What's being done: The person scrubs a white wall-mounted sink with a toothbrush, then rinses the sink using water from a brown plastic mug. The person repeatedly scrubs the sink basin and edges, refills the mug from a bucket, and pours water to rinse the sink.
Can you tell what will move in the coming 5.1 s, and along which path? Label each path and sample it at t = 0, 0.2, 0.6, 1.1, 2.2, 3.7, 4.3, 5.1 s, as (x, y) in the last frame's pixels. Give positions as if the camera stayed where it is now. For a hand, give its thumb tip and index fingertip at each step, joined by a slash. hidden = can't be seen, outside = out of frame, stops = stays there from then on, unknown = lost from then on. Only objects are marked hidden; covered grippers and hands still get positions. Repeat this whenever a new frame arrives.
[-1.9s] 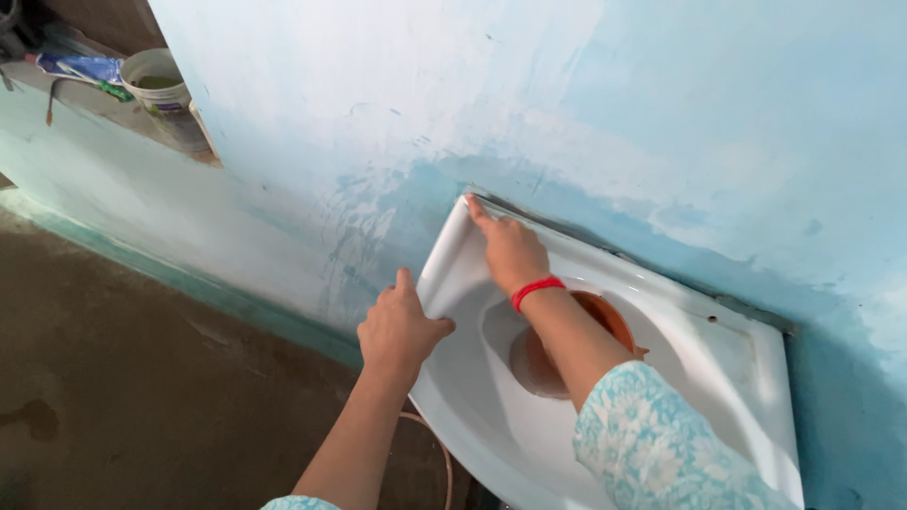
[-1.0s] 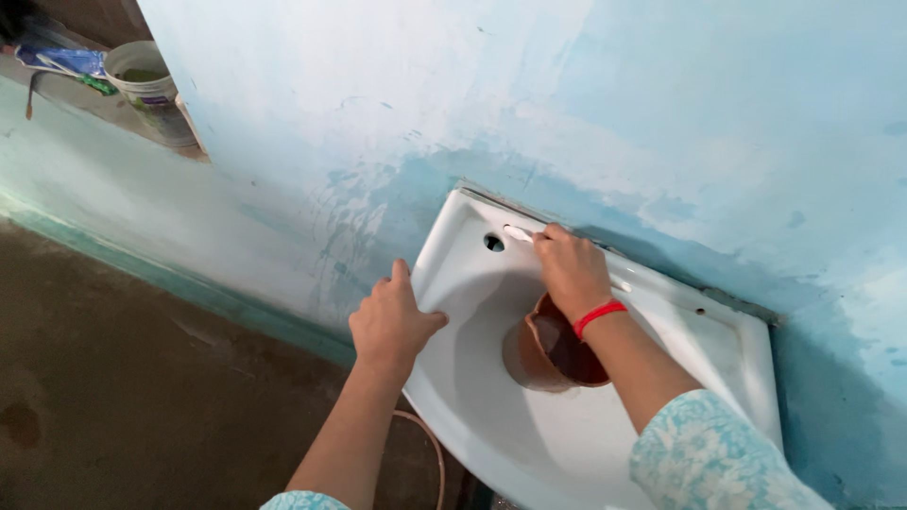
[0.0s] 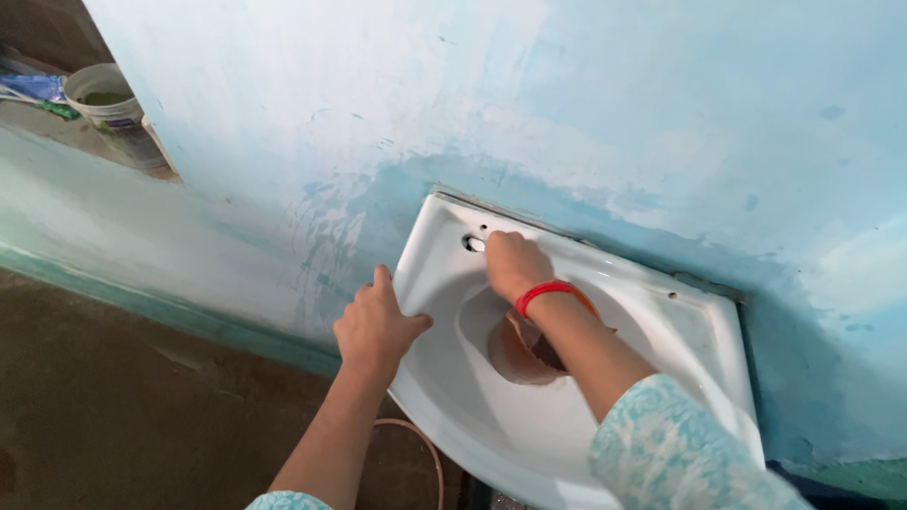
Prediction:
white toothbrush: (486, 248) (493, 253) (561, 261) (675, 314) (653, 324) (701, 342) (702, 330) (699, 330)
left hand: (429, 326)/(386, 288) (429, 327)/(390, 269) (432, 327)/(391, 262) (419, 328)/(409, 255) (423, 324)/(419, 262) stops
right hand: (501, 263)/(497, 260) (504, 253)/(501, 256) (571, 269)/(575, 266) (676, 331)/(674, 305) (671, 354)/(656, 317) (699, 372)/(705, 342) (690, 360)/(707, 321) (693, 360)/(704, 322)

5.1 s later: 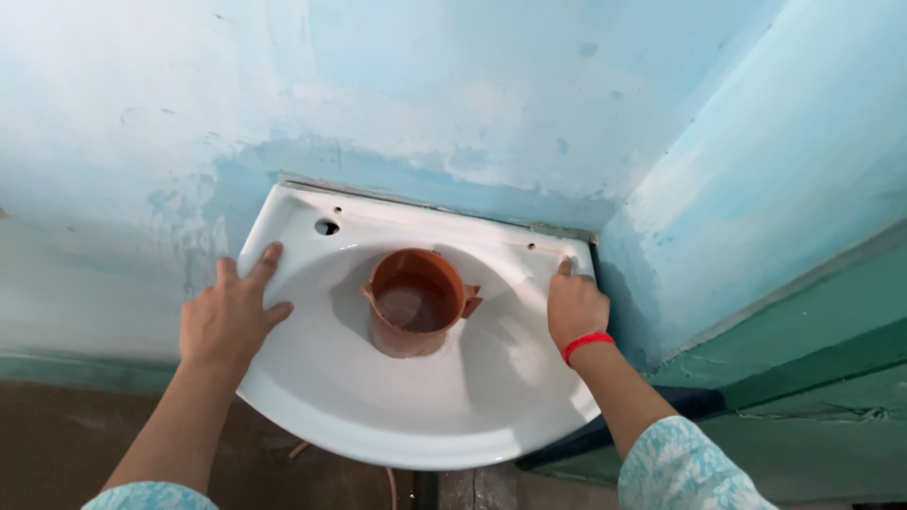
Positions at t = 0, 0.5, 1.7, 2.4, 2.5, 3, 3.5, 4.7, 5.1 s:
white toothbrush: (568, 265) (582, 304) (561, 252) (511, 235) (492, 228) (522, 234) (560, 281) (455, 405) (589, 362)
left hand: (289, 308)/(273, 244) (289, 305)/(272, 240) (293, 303)/(224, 273) (298, 306)/(227, 278) (300, 307)/(230, 278) (297, 306)/(227, 275) (295, 304)/(226, 274) (272, 328)/(212, 250) (258, 324)/(199, 264)
right hand: (567, 294)/(572, 257) (582, 330)/(583, 293) (561, 280)/(566, 246) (522, 266)/(516, 222) (509, 262)/(497, 220) (535, 265)/(517, 221) (581, 316)/(559, 270) (466, 415)/(460, 410) (583, 390)/(588, 369)

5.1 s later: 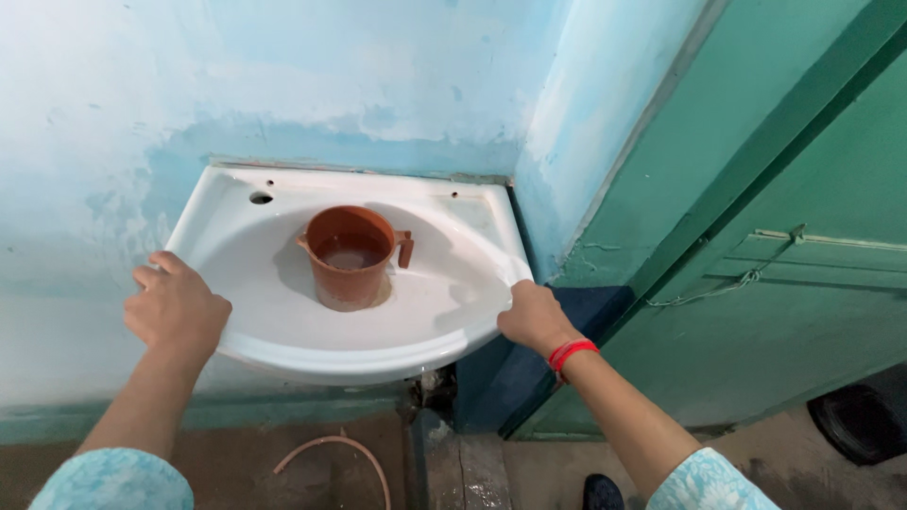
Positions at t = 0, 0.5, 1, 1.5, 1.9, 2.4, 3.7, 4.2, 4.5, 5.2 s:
white toothbrush: (512, 288) (520, 219) (512, 198) (518, 200) (523, 246) (519, 321) (538, 304) (537, 305) (538, 311) (535, 293)
left hand: (211, 306)/(146, 256) (232, 300)/(146, 269) (238, 293)/(156, 276) (245, 298)/(161, 280) (240, 301)/(156, 282) (316, 320)/(283, 310) (549, 292)/(519, 249) (543, 282)/(513, 247) (549, 286)/(512, 246) (553, 290)/(510, 244)
right hand: (510, 310)/(513, 296) (520, 259)/(533, 220) (508, 223)/(524, 205) (519, 228)/(525, 220) (522, 261)/(525, 260) (514, 360)/(530, 316) (547, 335)/(538, 306) (542, 336)/(538, 314) (540, 326)/(534, 319) (546, 317)/(535, 311)

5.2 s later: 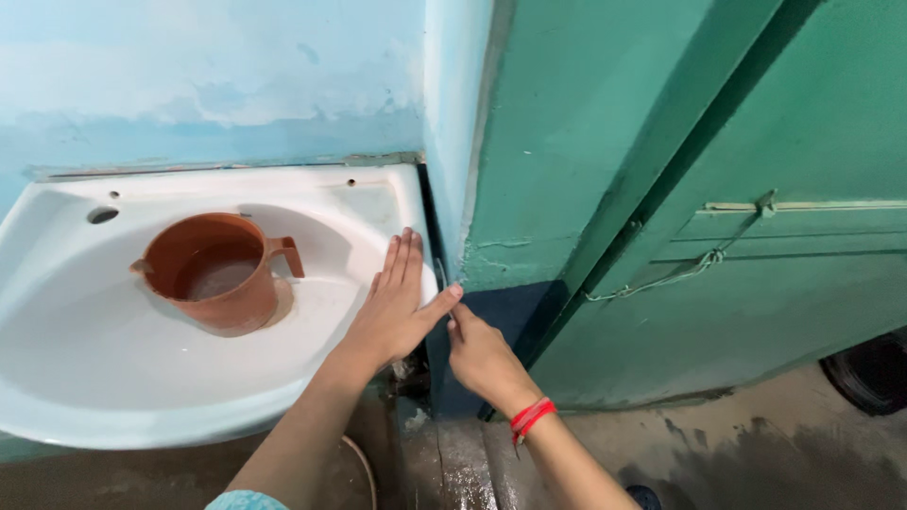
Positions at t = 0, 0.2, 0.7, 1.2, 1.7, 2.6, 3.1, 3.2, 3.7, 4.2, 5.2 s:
white toothbrush: (446, 292) (447, 299) (446, 312) (444, 300) (440, 297) (395, 256) (382, 231) (385, 224) (367, 202) (393, 271) (451, 286)
left hand: (458, 290)/(411, 233) (458, 289)/(411, 234) (436, 265)/(395, 228) (414, 254)/(387, 225) (424, 278)/(393, 230) (401, 254)/(407, 231) (378, 248)/(366, 225) (367, 239)/(360, 214) (361, 239)/(357, 216) (390, 277)/(382, 259) (434, 298)/(405, 251)
right hand: (457, 322)/(451, 313) (450, 319)/(441, 333) (454, 334)/(442, 356) (453, 330)/(444, 345) (444, 325)/(439, 337) (418, 328)/(428, 315) (397, 278)/(414, 252) (398, 274)/(411, 247) (395, 260)/(398, 225) (421, 319)/(432, 283) (463, 343)/(461, 299)

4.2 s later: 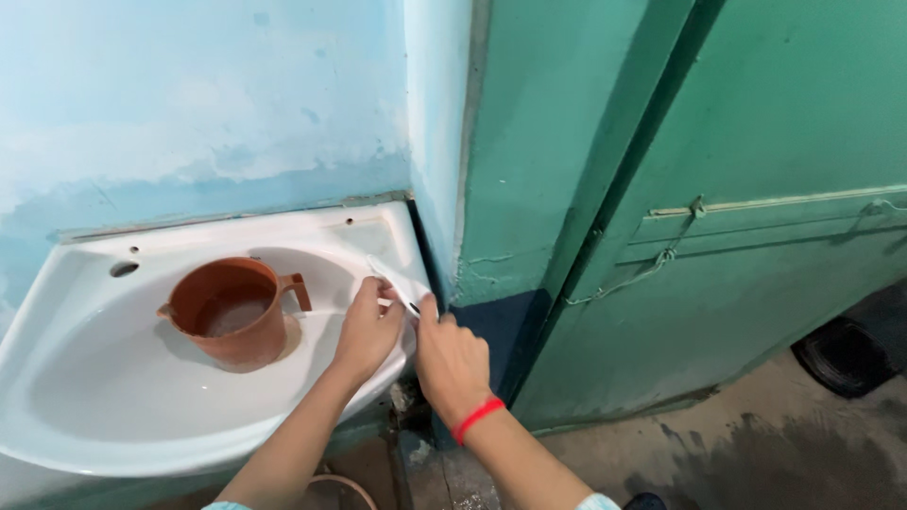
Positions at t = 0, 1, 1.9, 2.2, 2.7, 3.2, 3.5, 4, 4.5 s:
white toothbrush: (401, 295) (451, 304) (447, 295) (444, 289) (429, 284) (426, 256) (431, 279) (440, 312) (443, 311)
left hand: (398, 301)/(389, 287) (437, 317)/(408, 278) (426, 338)/(409, 279) (426, 341)/(407, 278) (398, 313)/(410, 279) (411, 314)/(410, 293) (414, 302)/(418, 288) (400, 305)/(408, 281) (402, 308)/(407, 287)
right hand: (428, 334)/(435, 303) (466, 351)/(461, 314) (453, 329)/(451, 323) (450, 318)/(450, 312) (436, 325)/(439, 310) (405, 294)/(405, 290) (413, 317)/(405, 317) (448, 351)/(447, 336) (456, 350)/(451, 318)

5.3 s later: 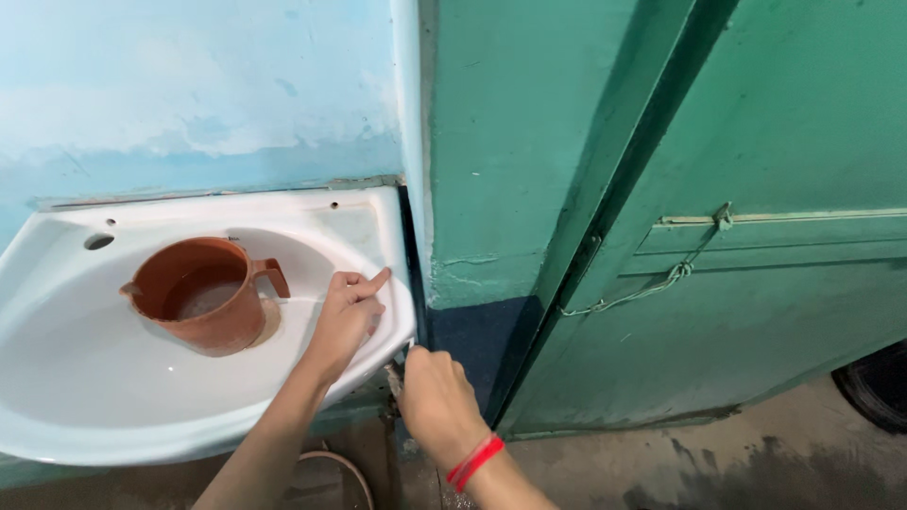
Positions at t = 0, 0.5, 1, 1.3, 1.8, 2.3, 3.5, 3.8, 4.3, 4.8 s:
white toothbrush: (411, 347) (422, 310) (419, 297) (426, 324) (419, 304) (421, 303) (422, 303) (420, 299) (420, 297) (420, 310)
right hand: (414, 384)/(420, 374) (428, 342)/(426, 327) (432, 327)/(432, 332) (430, 344)/(434, 355) (433, 336)/(436, 343) (441, 342)/(441, 344) (436, 341)/(435, 335) (435, 341)/(434, 336) (437, 330)/(435, 329) (443, 345)/(440, 339)

